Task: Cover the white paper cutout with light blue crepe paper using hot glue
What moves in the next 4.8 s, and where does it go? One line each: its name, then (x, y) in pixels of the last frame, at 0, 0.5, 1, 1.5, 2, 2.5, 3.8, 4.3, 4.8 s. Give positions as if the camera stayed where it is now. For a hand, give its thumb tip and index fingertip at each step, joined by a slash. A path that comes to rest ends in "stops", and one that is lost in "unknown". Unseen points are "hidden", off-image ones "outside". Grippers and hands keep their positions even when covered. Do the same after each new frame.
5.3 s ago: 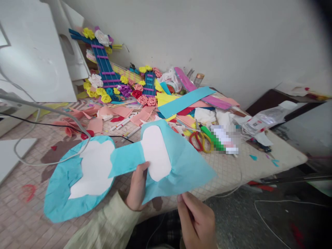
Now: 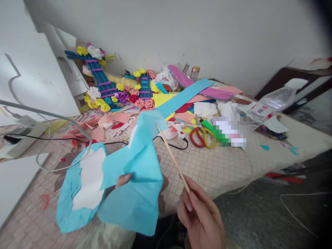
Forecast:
white cutout covered with light blue crepe paper: hidden (94, 187) (77, 208) hidden hidden (71, 193) hidden (54, 222) (124, 181)
thin wooden stick: (175, 161) (170, 197) (162, 198) (145, 201) (158, 158) (203, 100) (142, 159) (202, 128) hidden
right hand: (194, 194)/(187, 177) (190, 211)/(179, 200) unknown

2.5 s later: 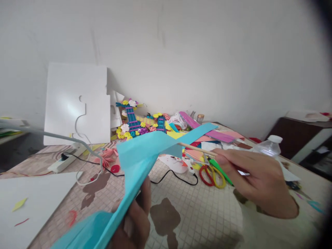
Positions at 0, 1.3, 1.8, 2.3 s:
white cutout covered with light blue crepe paper: (130, 194) hidden (137, 199) (150, 200)
thin wooden stick: (202, 151) (177, 173) (206, 163) hidden
right hand: (218, 165)/(211, 161) (214, 188)/(205, 179) (229, 184)/(222, 177) (200, 199)/(196, 195)

